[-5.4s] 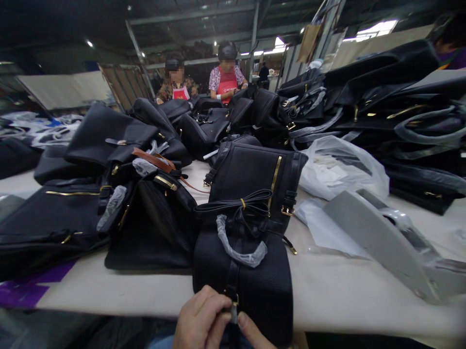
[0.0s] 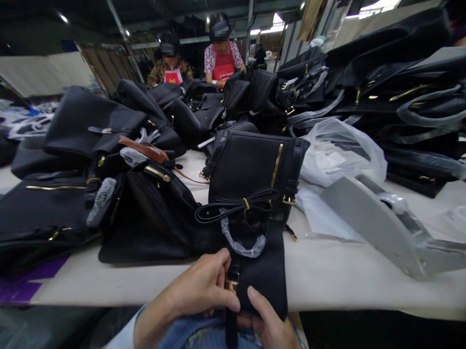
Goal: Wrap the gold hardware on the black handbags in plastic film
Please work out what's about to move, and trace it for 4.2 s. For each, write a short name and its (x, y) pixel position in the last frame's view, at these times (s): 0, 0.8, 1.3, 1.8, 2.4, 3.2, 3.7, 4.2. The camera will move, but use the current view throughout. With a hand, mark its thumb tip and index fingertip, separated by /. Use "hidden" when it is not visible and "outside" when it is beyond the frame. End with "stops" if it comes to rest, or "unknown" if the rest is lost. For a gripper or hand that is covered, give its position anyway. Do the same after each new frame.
left hand: (241, 312)/(227, 279) (241, 320)/(229, 282) (235, 301)/(227, 280) (243, 318)/(231, 280) (244, 321)/(228, 282) (243, 317)/(232, 277) (232, 301)/(228, 283) (243, 320)/(229, 280)

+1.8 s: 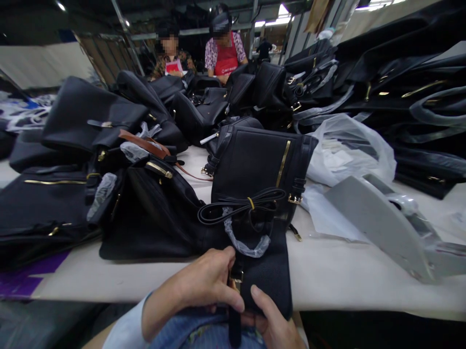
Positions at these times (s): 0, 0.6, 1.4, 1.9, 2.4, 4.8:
left hand: (247, 317)/(234, 278) (247, 321)/(231, 281) (246, 316)/(235, 275) (235, 300)/(230, 281) (247, 320)/(232, 278) (231, 306)/(231, 311)

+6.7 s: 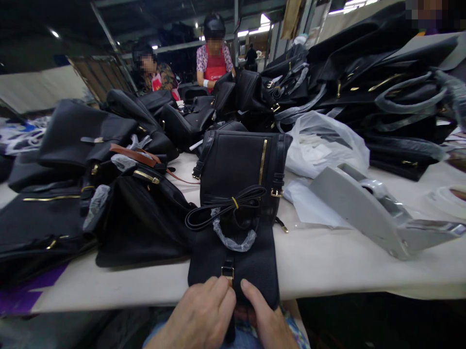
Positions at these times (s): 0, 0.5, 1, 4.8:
black handbag with gold-buckled flap and bundled straps: (237, 214) (238, 215) (237, 215) (221, 166)
left hand: (222, 300)/(232, 309) (220, 289)/(226, 304) (222, 303)/(234, 307) unknown

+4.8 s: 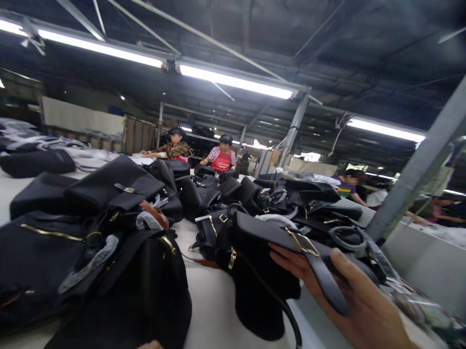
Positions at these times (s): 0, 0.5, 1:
black handbag with gold-buckled flap and bundled straps: (264, 269) (264, 262) (293, 281)
right hand: (326, 249)/(285, 247) (303, 209)/(271, 215) (320, 216)/(289, 219)

